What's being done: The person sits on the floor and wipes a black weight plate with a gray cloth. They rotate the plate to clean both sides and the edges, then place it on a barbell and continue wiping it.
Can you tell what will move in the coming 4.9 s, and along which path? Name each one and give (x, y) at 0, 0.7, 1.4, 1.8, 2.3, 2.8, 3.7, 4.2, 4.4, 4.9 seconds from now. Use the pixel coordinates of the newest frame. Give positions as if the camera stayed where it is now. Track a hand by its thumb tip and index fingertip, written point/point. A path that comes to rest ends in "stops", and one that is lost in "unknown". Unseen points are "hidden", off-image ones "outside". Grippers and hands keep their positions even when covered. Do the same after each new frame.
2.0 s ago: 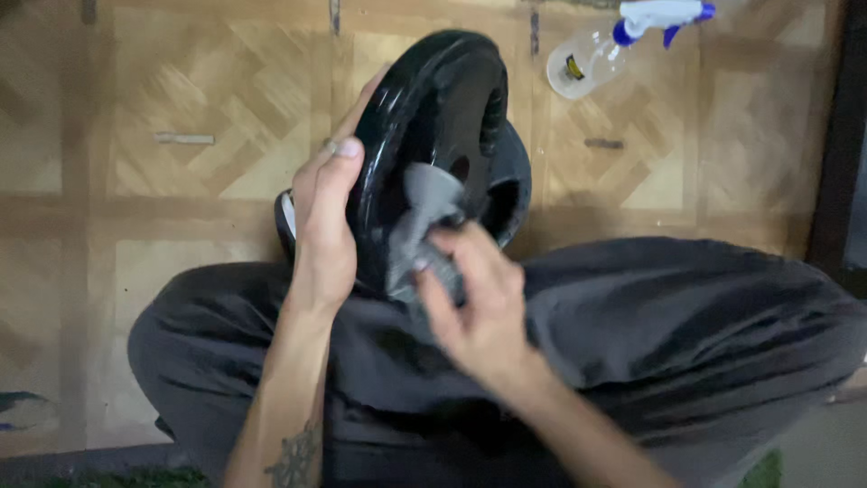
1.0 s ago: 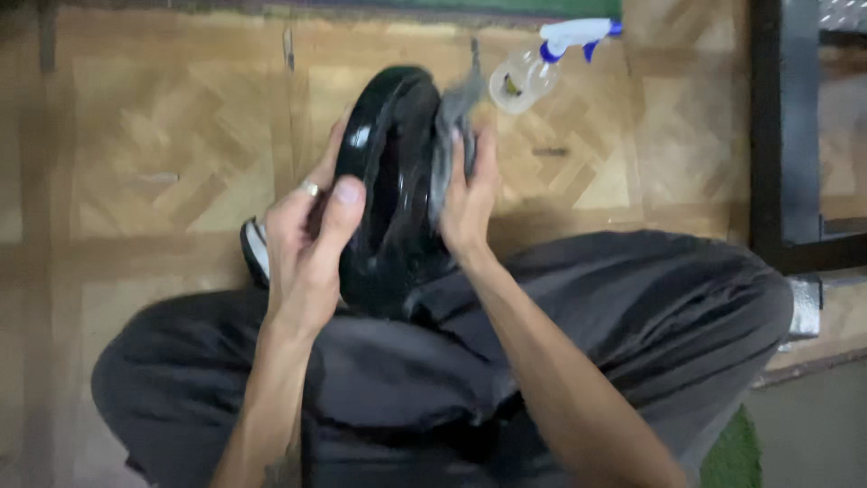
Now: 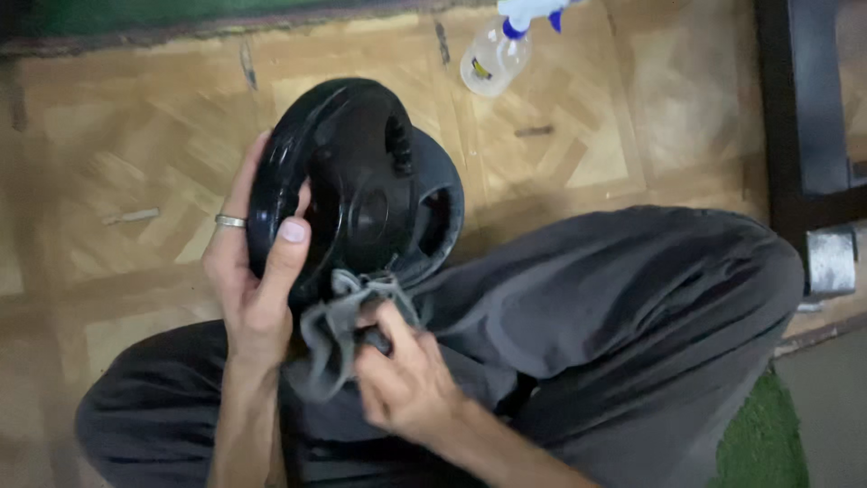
black weight plate: (339, 194) (334, 213) (316, 215) (282, 210) (330, 214) (454, 182) (426, 246) (419, 259) (378, 246) (367, 274)
gray cloth: (345, 325) (430, 198) (393, 315) (339, 233) (348, 150) (561, 148) (602, 79) (575, 74) (410, 180) (315, 130)
left hand: (297, 231)/(261, 153) (294, 223)/(254, 151) (262, 221)/(213, 173) (287, 238)/(232, 179) (372, 252)/(318, 158) (417, 256)/(449, 156) (359, 158)/(368, 216) (371, 236)/(308, 153) (347, 201)/(283, 104) (320, 223)/(280, 132)
right hand: (368, 363)/(376, 375) (427, 233)/(429, 225) (389, 320)/(404, 330) (331, 173)/(339, 159) (370, 62)/(402, 123) (503, 92)/(517, 133) (644, 41)/(597, 20) (653, 72)/(546, 14) (408, 254)/(403, 197) (339, 176)/(314, 128)

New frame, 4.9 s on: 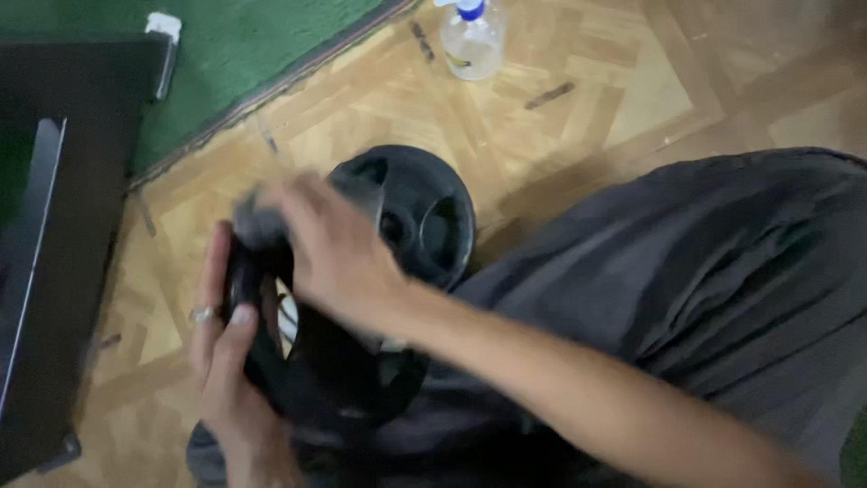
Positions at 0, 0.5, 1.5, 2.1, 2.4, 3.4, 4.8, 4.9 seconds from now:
black weight plate: (322, 339) (309, 328) (331, 287) (314, 262) (308, 273) (331, 248) (319, 266) (323, 271)
gray cloth: (264, 217) (223, 191) (327, 181) (339, 347) (371, 300) (378, 297) (451, 251) (417, 241)
left hand: (251, 317)/(221, 240) (183, 316)/(203, 235) (266, 224)/(272, 189) (237, 219)/(239, 208) (228, 227)/(234, 214) (274, 170)/(283, 156) (268, 213)/(277, 147) (272, 225)/(283, 161)
right hand: (302, 246)/(261, 217) (272, 229)/(224, 209) (342, 222)/(330, 198) (336, 434)/(337, 437) (434, 335)/(405, 334) (402, 356)/(361, 321) (442, 209)/(422, 190) (408, 202)/(397, 182)

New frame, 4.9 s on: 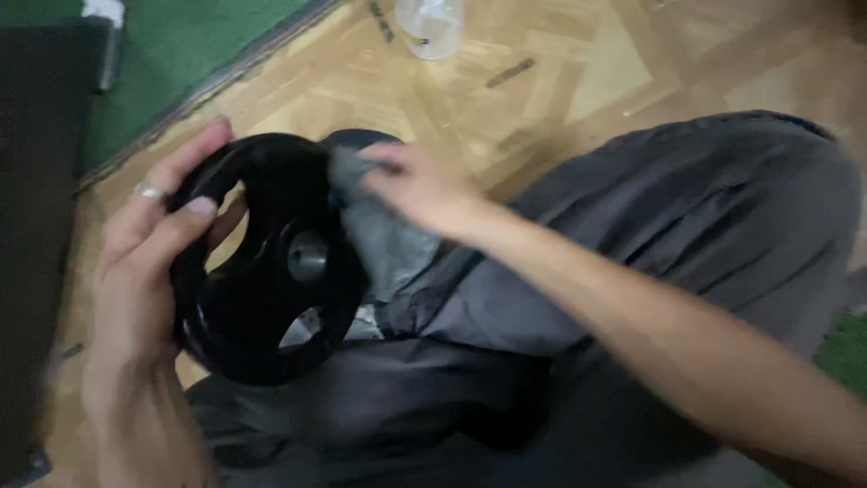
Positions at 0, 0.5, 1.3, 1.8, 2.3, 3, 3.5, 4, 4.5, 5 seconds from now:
black weight plate: (274, 258) (279, 267) (264, 243) (266, 222) (303, 216) (313, 230) (269, 230) (284, 280) (282, 312) (293, 260)
gray cloth: (379, 224) (381, 263) (363, 263) (323, 216) (344, 129) (390, 163) (314, 186) (236, 150) (158, 203) (312, 155)
left hand: (212, 211)/(221, 143) (262, 255)/(272, 191) (182, 168)/(195, 146) (226, 126)/(221, 105) (178, 164)/(202, 151) (277, 216)/(263, 216) (172, 230)/(194, 169) (204, 268)/(211, 203) (191, 309)/(198, 250) (248, 319)/(214, 260)
right hand: (366, 184)/(356, 164) (360, 261)/(368, 256) (368, 286)/(362, 270) (312, 348)/(312, 256) (374, 244)/(340, 170) (416, 148)/(383, 107) (311, 264)/(313, 186) (253, 203)/(240, 156) (135, 223)/(155, 217) (271, 118)/(307, 119)

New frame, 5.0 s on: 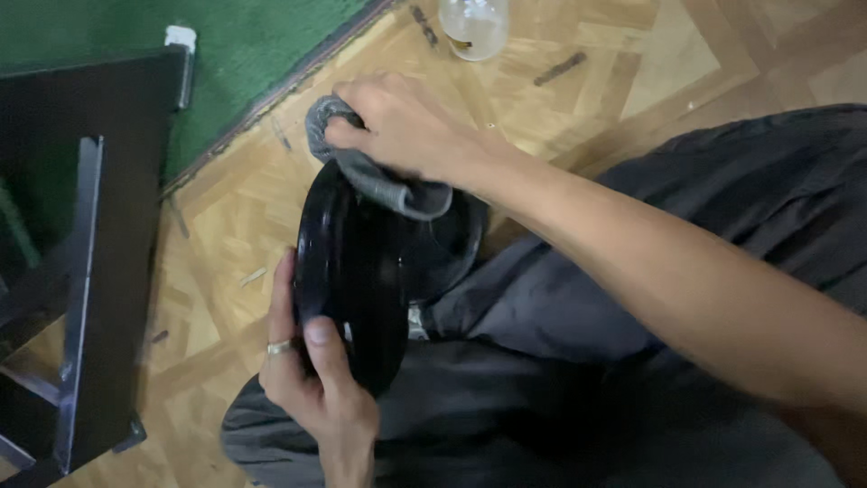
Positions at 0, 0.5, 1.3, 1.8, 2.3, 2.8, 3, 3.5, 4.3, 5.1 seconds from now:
black weight plate: (352, 271) (430, 257) (352, 326) (351, 292) (297, 225) (362, 295) (367, 298) (355, 258) (357, 241) (326, 286)
gray cloth: (368, 165) (408, 146) (283, 265) (377, 185) (357, 196) (356, 183) (425, 214) (388, 130) (381, 162) (270, 206)
left hand: (313, 326)/(283, 270) (477, 320)/(395, 286) (336, 324)/(274, 308) (301, 353)/(278, 331) (314, 363)/(301, 369) (328, 357)/(303, 335) (323, 365)/(310, 350) (325, 381)/(298, 335) (328, 286)/(314, 298) (284, 255)/(281, 237)
right hand: (332, 132)/(364, 132) (385, 121)/(395, 149) (249, 233)/(299, 232) (336, 167)/(337, 188) (264, 376)/(254, 346) (368, 129)/(391, 168) (398, 141)/(415, 176) (395, 77)/(414, 117) (385, 110)/(421, 149) (298, 252)/(284, 180)

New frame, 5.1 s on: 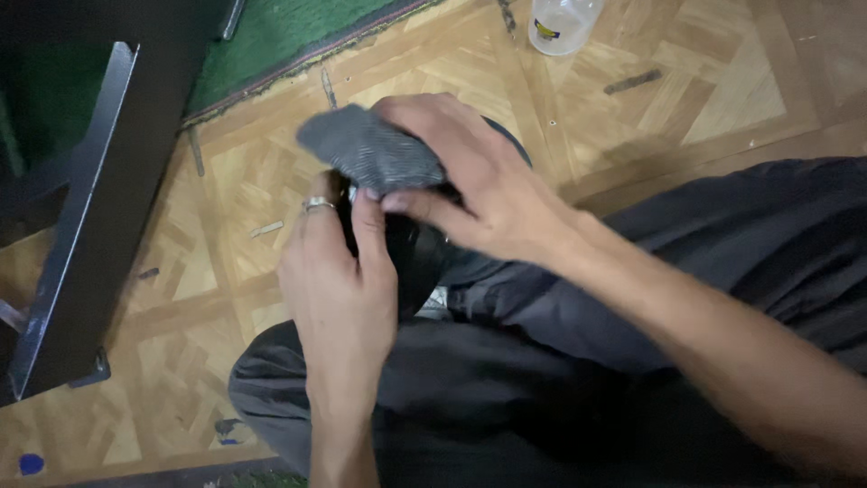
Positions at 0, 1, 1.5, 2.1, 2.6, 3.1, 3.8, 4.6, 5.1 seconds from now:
black weight plate: (400, 244) (437, 207) (455, 213) (442, 215) (422, 206) (449, 212) (437, 211) (401, 190) (399, 168)
gray cloth: (373, 149) (470, 151) (471, 192) (460, 196) (492, 217) (503, 274) (481, 127) (459, 223) (429, 215)
left hand: (364, 204)/(352, 189) (444, 151)/(419, 104) (448, 168)/(433, 116) (427, 175)/(431, 136) (405, 165)/(412, 133) (438, 214)/(427, 154) (396, 159)/(402, 127) (351, 104)/(375, 133) (362, 93)/(395, 125)
right hand: (393, 201)/(387, 127) (472, 229)/(447, 171) (476, 235)/(426, 187) (465, 237)/(442, 184) (511, 171)/(496, 177) (477, 223)/(451, 213) (506, 199)/(471, 127) (451, 298)/(437, 278) (445, 308)/(416, 244)

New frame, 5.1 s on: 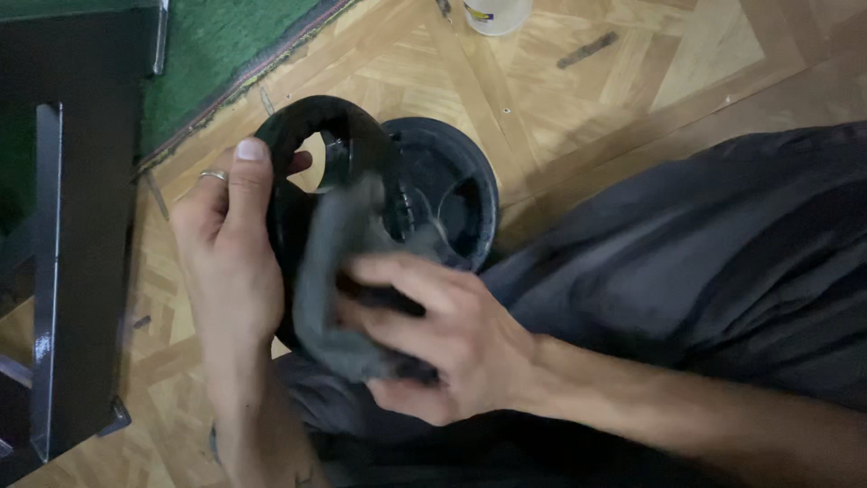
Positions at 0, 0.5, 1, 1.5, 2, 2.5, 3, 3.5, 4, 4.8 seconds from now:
black weight plate: (318, 217) (331, 235) (324, 232) (330, 232) (326, 253) (333, 278) (373, 259) (349, 270) (327, 299) (295, 319)
gray cloth: (345, 278) (364, 222) (393, 279) (384, 301) (424, 237) (366, 160) (432, 158) (407, 240) (428, 196) (266, 298)
left hand: (250, 152)/(308, 168) (250, 152)/(308, 176) (219, 165)/(287, 191) (237, 166)/(284, 181) (240, 219)/(266, 186) (312, 258)/(286, 190) (357, 317)/(352, 223) (300, 307)/(289, 226) (249, 332)/(212, 262) (179, 369)/(168, 290)
right hand: (371, 383)/(338, 309) (388, 260)/(363, 212) (398, 364)/(392, 314) (403, 374)/(372, 374) (435, 245)/(424, 228) (418, 225)/(374, 193) (450, 158)/(427, 140) (412, 255)/(420, 257) (431, 167)/(413, 167) (245, 359)/(239, 321)

